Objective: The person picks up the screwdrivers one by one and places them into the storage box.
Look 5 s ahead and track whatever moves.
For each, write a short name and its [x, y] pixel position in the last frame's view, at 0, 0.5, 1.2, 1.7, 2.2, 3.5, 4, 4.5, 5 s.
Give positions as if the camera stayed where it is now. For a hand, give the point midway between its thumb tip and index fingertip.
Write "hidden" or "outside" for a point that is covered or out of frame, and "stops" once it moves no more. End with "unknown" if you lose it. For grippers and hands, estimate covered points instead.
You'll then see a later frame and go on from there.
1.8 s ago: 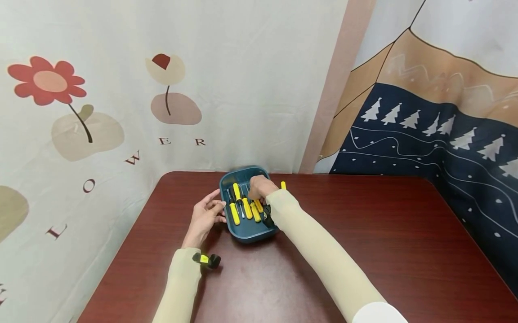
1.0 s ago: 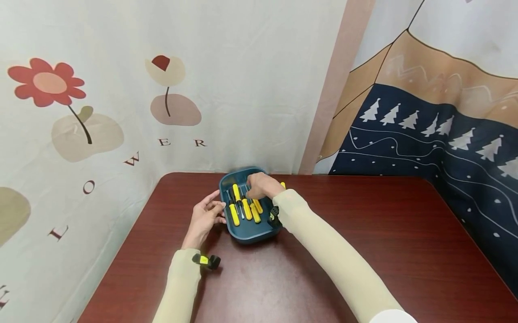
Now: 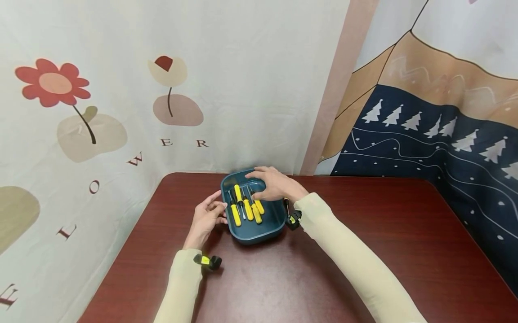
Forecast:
yellow and black handled screwdriver: [285, 192] [285, 192] [285, 192] [287, 195] [286, 195] [287, 192] [287, 189] [286, 182] [281, 179]
right hand: [241, 188] [253, 180] [275, 176] [277, 185] [277, 188] [277, 184] [277, 181] [276, 175] [271, 170]

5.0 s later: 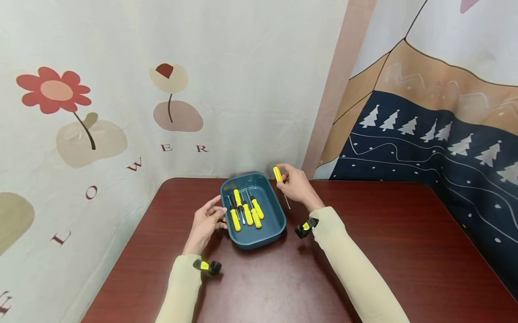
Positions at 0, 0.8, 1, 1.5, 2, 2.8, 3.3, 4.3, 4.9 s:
yellow and black handled screwdriver: [281, 183] [272, 183] [271, 183] [265, 185] [260, 186] hidden hidden hidden hidden
right hand: [270, 174] [261, 175] [259, 176] [254, 177] [249, 181] [247, 192] [248, 198] stops

